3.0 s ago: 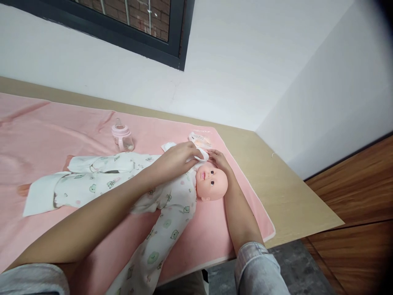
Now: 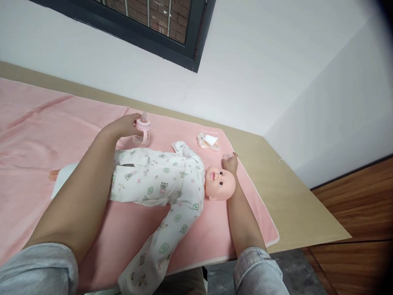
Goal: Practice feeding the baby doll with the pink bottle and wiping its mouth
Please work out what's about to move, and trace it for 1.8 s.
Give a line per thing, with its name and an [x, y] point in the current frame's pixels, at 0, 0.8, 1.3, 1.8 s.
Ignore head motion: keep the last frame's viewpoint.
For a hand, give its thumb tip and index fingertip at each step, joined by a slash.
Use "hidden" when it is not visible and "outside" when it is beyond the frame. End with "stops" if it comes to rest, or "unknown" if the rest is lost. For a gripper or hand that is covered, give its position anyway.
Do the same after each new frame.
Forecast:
pink baby bottle: [142, 131] [195, 137] [196, 139] [201, 138]
clear bottle cap: [228, 158] [233, 125] [213, 130] [209, 121]
left hand: [148, 133]/[145, 123] [193, 145]/[203, 128] [199, 148]/[210, 127] [202, 146]/[205, 120]
right hand: [224, 160]/[233, 152] [229, 134]/[243, 109] [211, 141]/[217, 114] [201, 149]/[213, 119]

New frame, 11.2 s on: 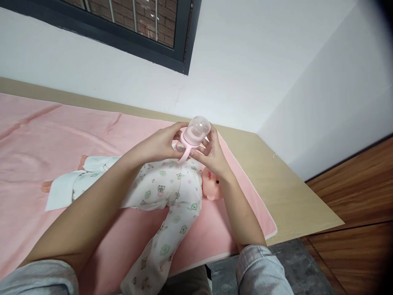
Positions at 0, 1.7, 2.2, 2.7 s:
pink baby bottle: [189, 141] [143, 137] [138, 139] [133, 142]
clear bottle cap: [199, 129] [224, 157] stops
left hand: [191, 156]/[197, 127] [148, 144]/[143, 131] unknown
right hand: [189, 155]/[206, 116] [222, 154]/[228, 152] stops

